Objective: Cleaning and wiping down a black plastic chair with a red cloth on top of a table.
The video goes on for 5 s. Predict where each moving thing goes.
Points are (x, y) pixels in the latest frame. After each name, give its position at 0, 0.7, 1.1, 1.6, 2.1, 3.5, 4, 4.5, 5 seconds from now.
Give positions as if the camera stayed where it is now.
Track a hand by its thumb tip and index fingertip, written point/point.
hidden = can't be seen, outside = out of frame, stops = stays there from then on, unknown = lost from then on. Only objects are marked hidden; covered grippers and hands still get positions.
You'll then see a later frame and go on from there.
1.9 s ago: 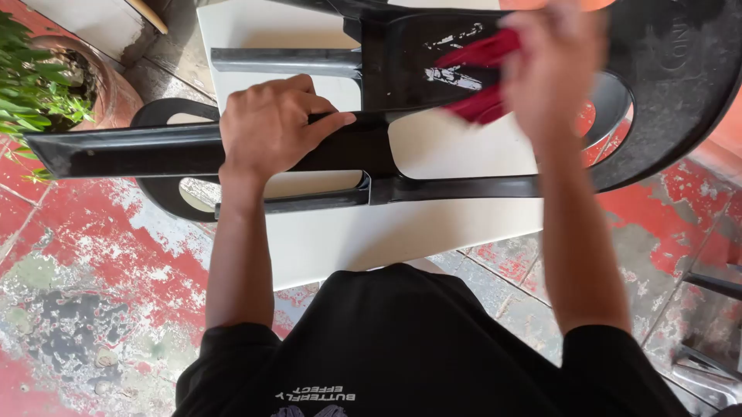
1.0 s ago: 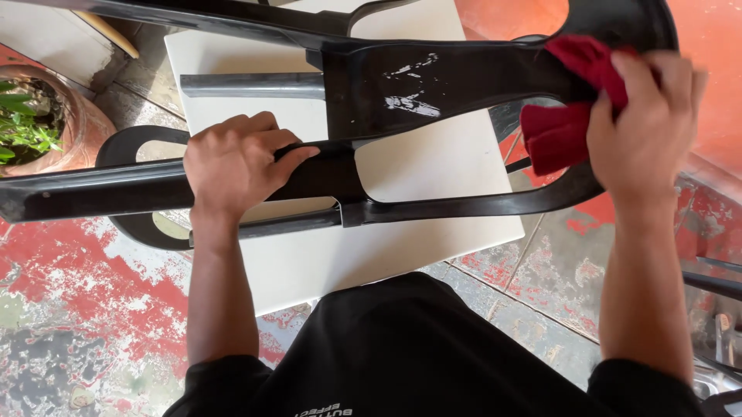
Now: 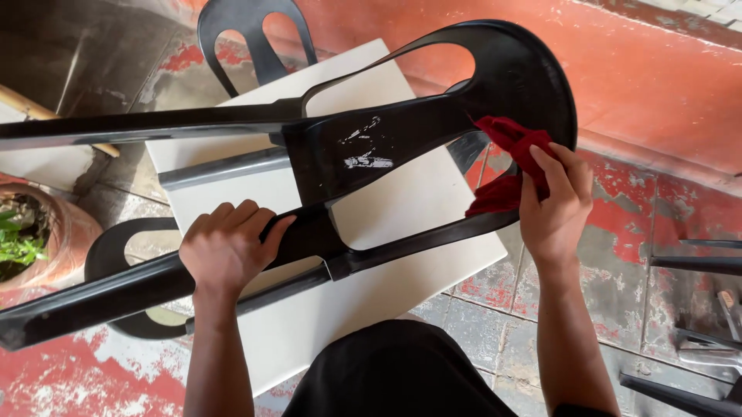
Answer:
red cloth: (512, 160) (531, 144) (531, 151) (447, 229) (486, 227) (346, 244) (350, 278) (351, 276) (298, 322)
black plastic chair with white scuffs: (322, 185) (330, 173) (329, 174) (331, 180) (332, 196) (311, 236) (319, 241) (318, 235) (324, 232)
left hand: (288, 211)/(264, 226) (294, 206)/(271, 217) (298, 208)/(271, 222) (300, 213)/(274, 228) (299, 230)/(287, 221) (282, 217)/(286, 211) (304, 215)/(288, 201) (302, 206)/(289, 201) (287, 206)/(288, 206)
right hand: (532, 171)/(537, 147) (544, 162)/(553, 140) (553, 149)/(560, 130) (444, 245)/(457, 233) (481, 238)/(504, 233) (348, 263)/(359, 252) (356, 282)/(365, 272) (366, 273)/(368, 269) (314, 303)/(311, 287)

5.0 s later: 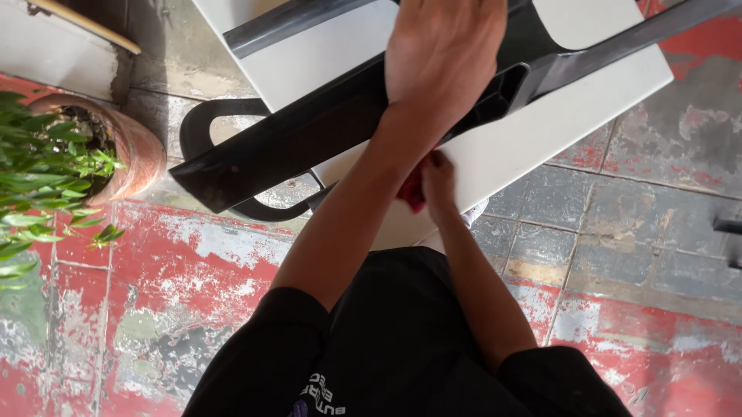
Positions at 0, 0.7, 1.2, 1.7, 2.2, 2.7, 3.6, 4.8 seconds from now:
red cloth: (414, 188) (350, 182) (377, 167) (390, 178) (346, 192) (437, 154) (346, 160) (408, 155)
black plastic chair with white scuffs: (519, 41) (524, 43) (471, 30) (471, 64) (460, 51) (462, 58) (496, 9) (517, 22)
left hand: (459, 11)/(468, 7) outside/(470, 17) (511, 29)/(509, 0) (523, 84)/(528, 42) (508, 83)/(510, 42) (528, 125)/(534, 92) (353, 182)/(323, 164) (333, 182)/(335, 162)
right hand: (430, 166)/(423, 151) (361, 183)/(361, 165) (382, 170)/(376, 150) (400, 179)/(385, 175) (359, 193)/(339, 189) (439, 155)/(437, 150) (346, 167)/(337, 154) (417, 168)/(407, 154)

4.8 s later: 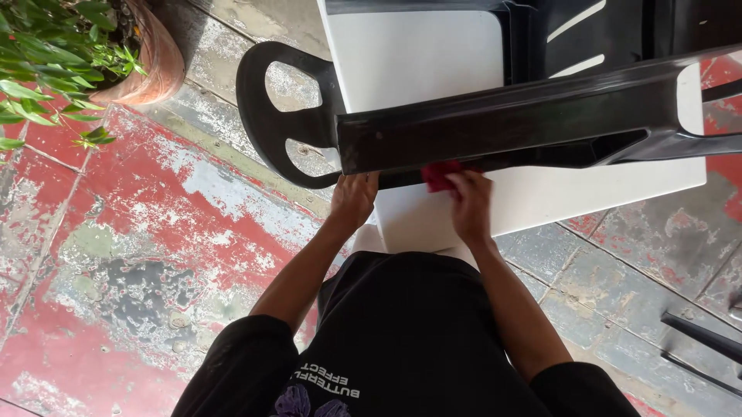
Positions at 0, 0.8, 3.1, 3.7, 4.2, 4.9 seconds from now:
red cloth: (441, 176) (444, 194) hidden (486, 10) stops
black plastic chair with white scuffs: (603, 81) (590, 65) (471, 43) (402, 177) (459, 208) (526, 225)
left hand: (367, 185)/(374, 165) (372, 188)/(370, 168) outside (449, 200)/(409, 207) (478, 245)/(460, 225) (541, 268)/(528, 267)
right hand: (457, 192)/(453, 175) (463, 180)/(464, 170) (587, 45)/(586, 9) (456, 184)/(453, 173) (489, 234)/(484, 227) (558, 265)/(557, 263)

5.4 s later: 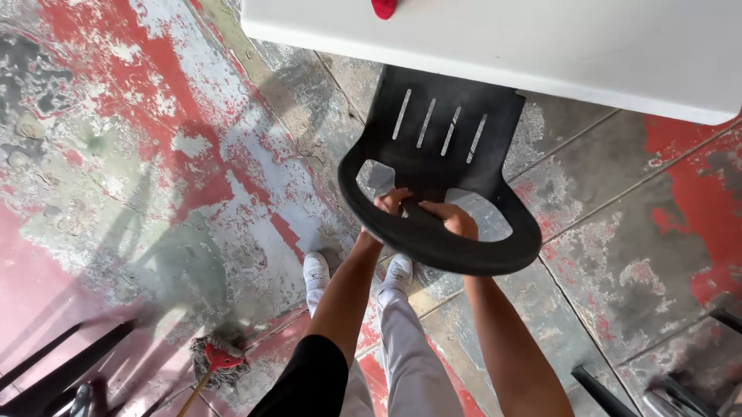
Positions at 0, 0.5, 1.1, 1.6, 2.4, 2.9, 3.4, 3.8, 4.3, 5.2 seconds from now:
black plastic chair with white scuffs: (431, 168) (472, 52) stops
left hand: (402, 202)/(406, 190) (396, 219)/(395, 210) (349, 70)/(356, 82) outside outside outside outside outside outside outside
right hand: (436, 207)/(429, 188) (410, 248)/(414, 236) (342, 99)/(346, 84) outside outside outside outside outside outside outside

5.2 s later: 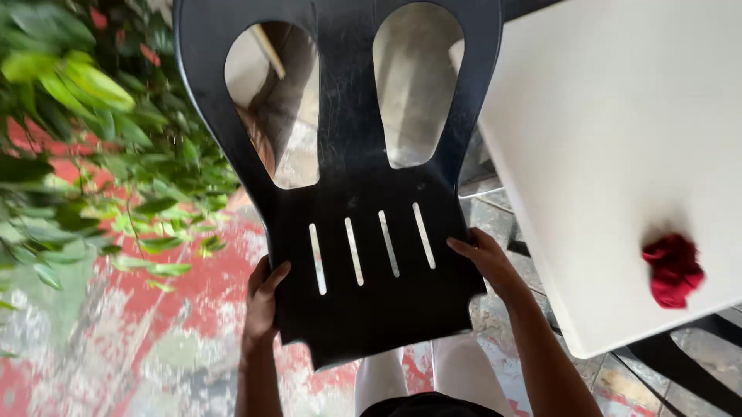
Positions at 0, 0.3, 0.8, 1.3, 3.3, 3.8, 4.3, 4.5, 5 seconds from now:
red cloth: (672, 270) (672, 270) (672, 270) (672, 270) (672, 270) (672, 270) (648, 264) (636, 262) outside
black plastic chair: (357, 197) (546, 270) outside outside hidden hidden hidden hidden hidden
left hand: (284, 265)/(288, 255) (332, 258)/(351, 249) outside unknown
right hand: (453, 241)/(454, 239) (638, 330)/(620, 296) outside outside outside outside (721, 321)/outside (718, 321)/(740, 301) outside

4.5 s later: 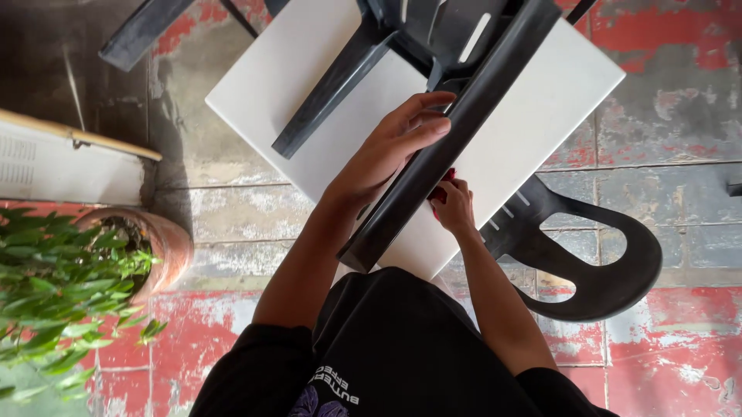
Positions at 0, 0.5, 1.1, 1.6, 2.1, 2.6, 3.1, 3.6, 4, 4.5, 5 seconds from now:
red cloth: (442, 188) (563, 125) (545, 43) (520, 84) outside (544, 53) (515, 106) (462, 162) (477, 135) (429, 180) (440, 199)
black plastic chair: (435, 35) (484, 17) outside (492, 2) (489, 10) (495, 4) (472, 22) (475, 39) (450, 17) (430, 7) (463, 11)
left hand: (446, 124)/(455, 102) (488, 86)/(503, 74) (492, 91)/(516, 65) (493, 103)/(515, 79) (500, 109)/(513, 78) (503, 105)/(522, 81) (488, 108)/(506, 85) (475, 116)/(498, 89) (450, 124)/(479, 103) (435, 123)/(467, 93) (482, 127)/(508, 103)
right hand: (433, 202)/(436, 183) (627, 128)/(588, 82) (543, 55)/(563, 26) (516, 121)/(539, 85) (586, 26)/outside (556, 74)/(551, 46) (499, 148)/(544, 94) (451, 179)/(478, 154) (462, 144)/(485, 126) (415, 182)/(429, 169) (404, 213)/(434, 189)

